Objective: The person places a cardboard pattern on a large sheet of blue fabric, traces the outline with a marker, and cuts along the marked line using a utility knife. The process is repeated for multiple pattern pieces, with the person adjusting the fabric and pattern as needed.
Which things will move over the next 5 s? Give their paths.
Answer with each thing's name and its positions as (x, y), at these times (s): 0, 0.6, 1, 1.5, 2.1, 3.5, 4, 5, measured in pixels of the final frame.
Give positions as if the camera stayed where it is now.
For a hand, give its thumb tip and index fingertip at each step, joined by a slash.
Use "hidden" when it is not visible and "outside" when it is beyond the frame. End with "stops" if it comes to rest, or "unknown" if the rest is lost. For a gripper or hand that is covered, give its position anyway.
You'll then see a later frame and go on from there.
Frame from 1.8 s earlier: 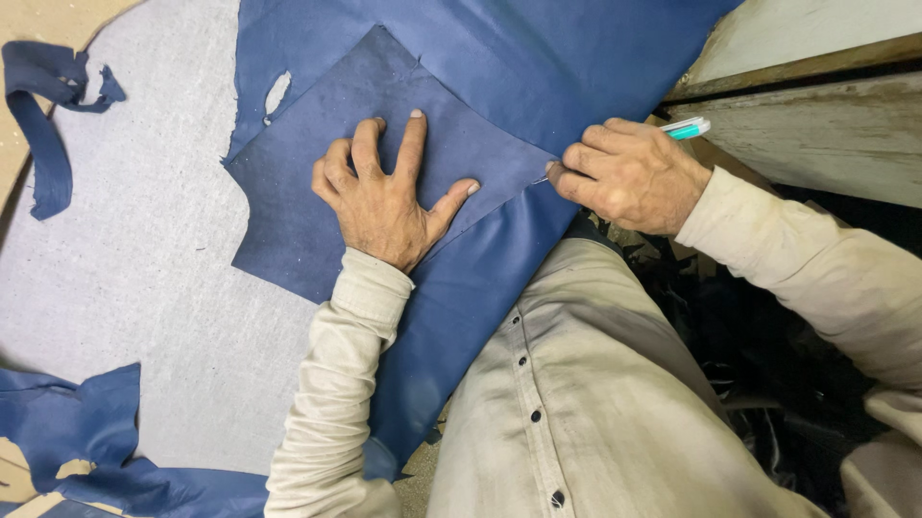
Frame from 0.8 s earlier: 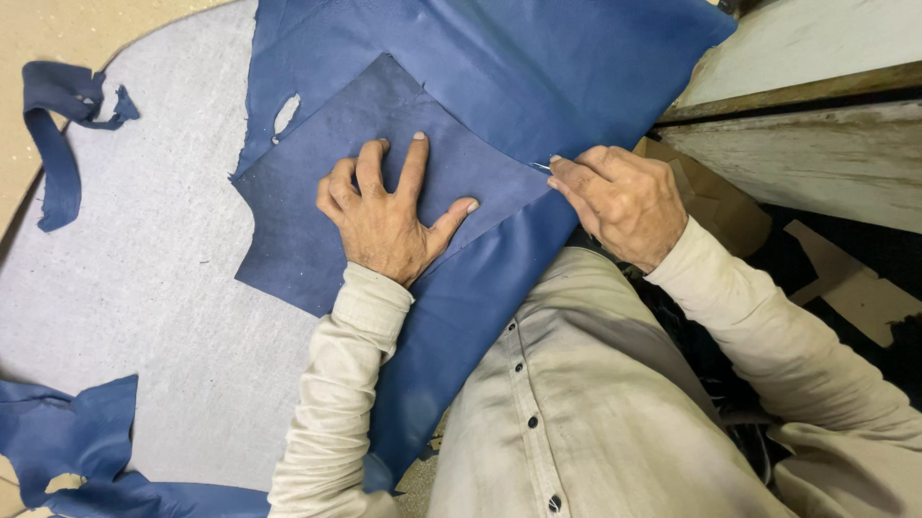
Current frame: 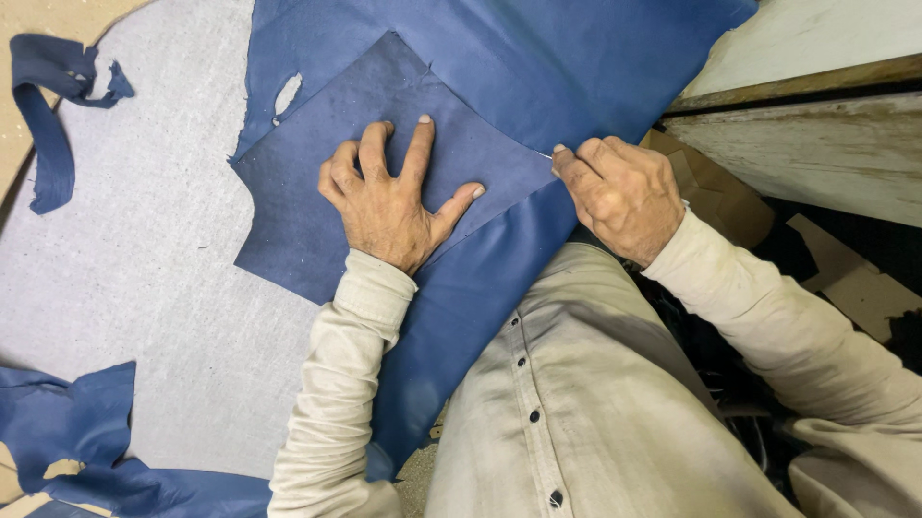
teal-handled utility knife: (562, 161) (583, 166) (597, 170) (591, 113) (505, 77) (395, 258) (386, 258) (437, 288)
purplish-blue cut fabric panels: (389, 170) (389, 170) (389, 170) (389, 170) (330, 192) (361, 150) (364, 155) (276, 232)
large blue fabric sheet: (547, 86) (547, 86) (547, 86) (547, 86) (491, 145) (413, 141) stops
left hand: (482, 186)/(424, 127) (483, 183)/(423, 126) (480, 181)/(420, 123) (355, 231)/(286, 212) (235, 269)/(223, 302) (239, 270)/(232, 266) (239, 268)/(230, 265) (145, 344)/(118, 351)
right hand: (564, 165)/(558, 154) (590, 165)/(588, 162) (605, 178)/(602, 171) (549, 119)/(563, 82) (463, 83)/(484, 19) (386, 283)/(358, 283) (368, 292)/(337, 295) (421, 298)/(406, 271)

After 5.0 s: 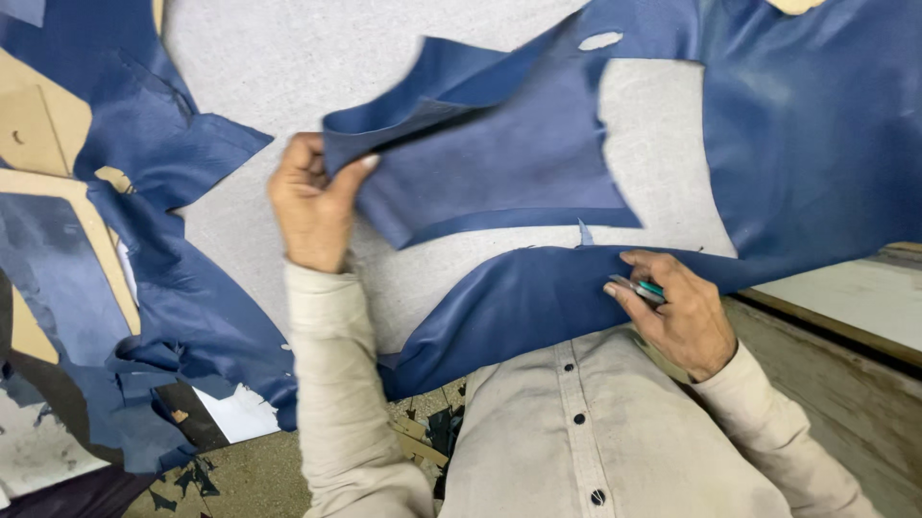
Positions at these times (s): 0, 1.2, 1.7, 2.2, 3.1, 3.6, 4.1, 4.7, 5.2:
teal-handled utility knife: (644, 289) (576, 226) (572, 210) (583, 212) (611, 207) outside outside (789, 457) (652, 451)
purplish-blue cut fabric panels: (483, 151) (124, 113) outside outside outside stops
wide cardboard pattern with curved cutouts: outside outside outside outside outside outside outside (845, 312) (703, 410)
tiny blue fabric sliver: (585, 233) (564, 194) (556, 189) (571, 190) (584, 182) (607, 183) stops
left hand: (376, 160)/(355, 149) (29, 143)/(19, 91) outside outside (573, 402)/(576, 388) (763, 346)/(724, 330) (655, 195)/(666, 159) (695, 303)/(727, 282) (658, 450)/(678, 424)
right hand: (614, 288)/(630, 259) (545, 214)/(567, 181) (543, 208)/(559, 191) (553, 203)/(573, 189) (582, 204)/(597, 171) outside (896, 190)/(879, 174) (808, 431)/(793, 422) (710, 439)/(696, 445)

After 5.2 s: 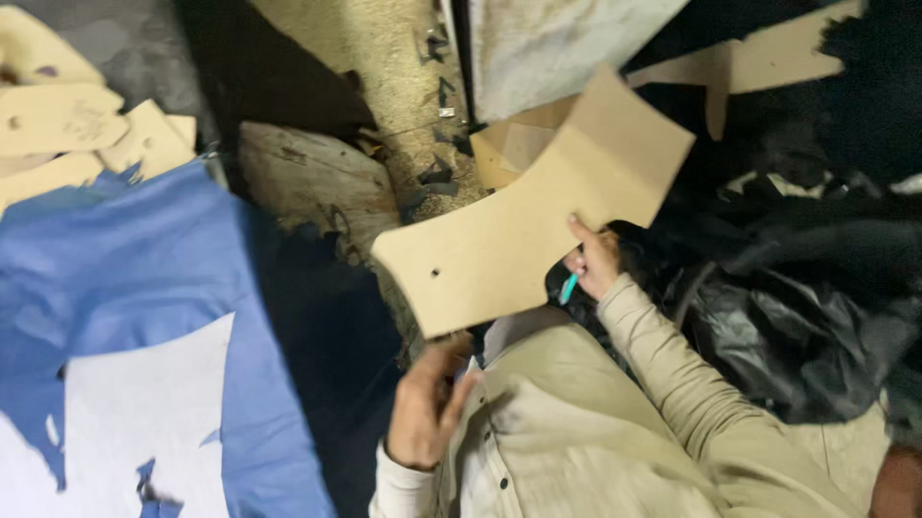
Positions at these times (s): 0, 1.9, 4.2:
large blue fabric sheet: (144, 273) (234, 286) (278, 260)
left hand: (476, 376)/(463, 340) outside (314, 115)/(212, 102)

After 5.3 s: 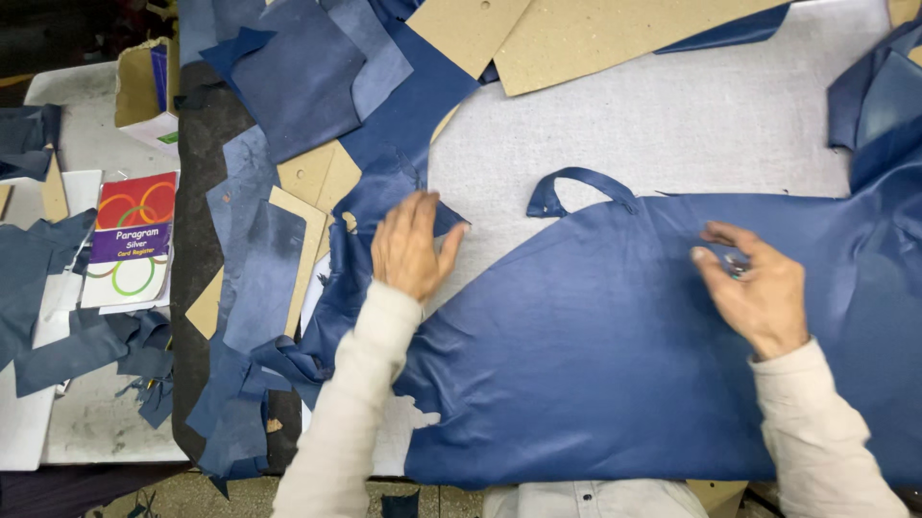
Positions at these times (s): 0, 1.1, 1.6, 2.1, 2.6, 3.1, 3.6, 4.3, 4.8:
teal-handled utility knife: (738, 266) hidden hidden outside (662, 317) (677, 456) (808, 515) outside outside
large blue fabric sheet: (648, 345) (648, 345) (648, 345) (648, 345) (648, 345) (648, 345) (648, 345) (766, 412) (786, 442)
long tapered cardboard pattern: (605, 36) hidden (615, 3) (754, 26) (584, 58) (579, 207) (663, 327) (670, 313) (681, 336)
dark blue cut fabric panel: (411, 108) hidden (591, 8) (740, 11) (676, 53) (667, 84) (657, 113) stops
left hand: (464, 230)/(431, 194) (372, 99)/(362, 96) (500, 100)/(502, 81) (621, 92)/(607, 119) (555, 131)/(547, 125) (468, 294)/(486, 264) (507, 370)/(498, 290) (511, 401)/(500, 321) (524, 408)/(509, 327)

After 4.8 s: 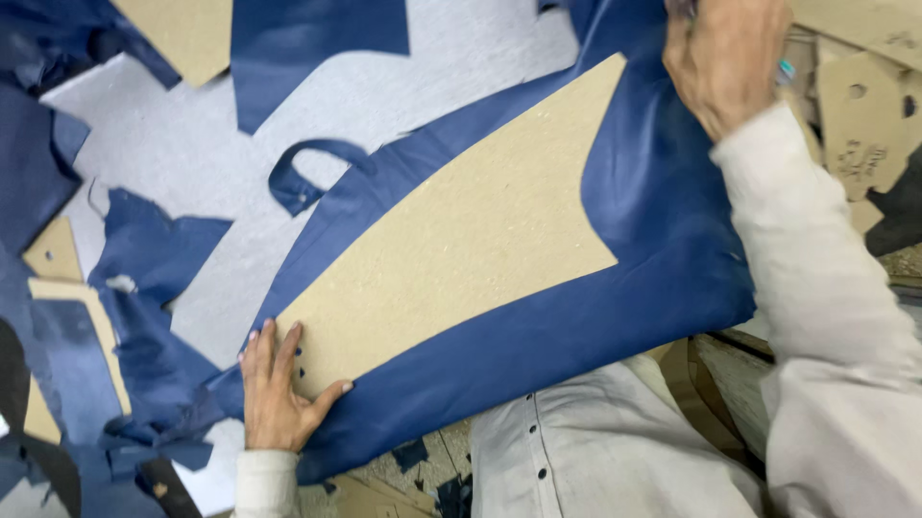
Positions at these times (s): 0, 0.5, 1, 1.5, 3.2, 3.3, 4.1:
teal-handled utility knife: (764, 58) (638, 248) (682, 380) (797, 451) hidden hidden (640, 251)
large blue fabric sheet: (605, 273) (528, 289) (528, 289) (533, 303) (603, 245) (588, 253) (490, 305)
long tapered cardboard pattern: (468, 237) (440, 247) (435, 303) (435, 303) (458, 236) (469, 235) (488, 202)
left hand: (350, 384)/(294, 323) (350, 372)/(291, 314) (411, 476)/(401, 465) (415, 472)/(411, 478) (343, 359)/(289, 351) (339, 352)/(285, 343) (199, 377)/(176, 375)
right hand: (675, 23)/outside (602, 245)/(612, 214) (691, 335)/(702, 341) (761, 393)/(772, 391) outside unknown

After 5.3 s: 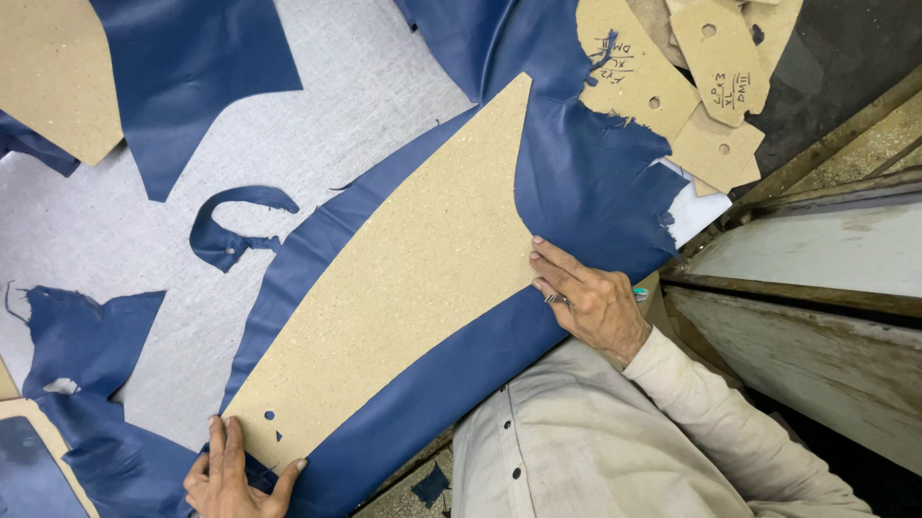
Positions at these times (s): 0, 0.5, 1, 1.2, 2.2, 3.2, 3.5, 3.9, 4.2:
teal-handled utility knife: (598, 296) (599, 300) (590, 304) (591, 304) (597, 301) (537, 418) (550, 426) (649, 215) hidden
large blue fabric sheet: (533, 252) (533, 252) (533, 252) (533, 252) (533, 252) (457, 344) (452, 355) (475, 329) (536, 306)
long tapered cardboard pattern: (403, 273) (421, 267) (432, 260) (438, 259) (462, 222) (462, 222) (462, 222) (462, 222) (411, 279)
left hand: (295, 468)/(228, 424) (307, 462)/(234, 420) (311, 453)/(235, 409) (313, 454)/(237, 409) (264, 449)/(172, 428) (180, 500)/(152, 512) (163, 498)/(130, 510) (250, 457)/(184, 456) (445, 325)/(375, 304)
right hand: (539, 285)/(533, 263) (545, 279)/(540, 255) (547, 275)/(538, 248) (546, 274)/(538, 250) (565, 280)/(569, 252) (544, 365)/(543, 375) (554, 370)/(555, 382) (606, 211)/(620, 191) outside

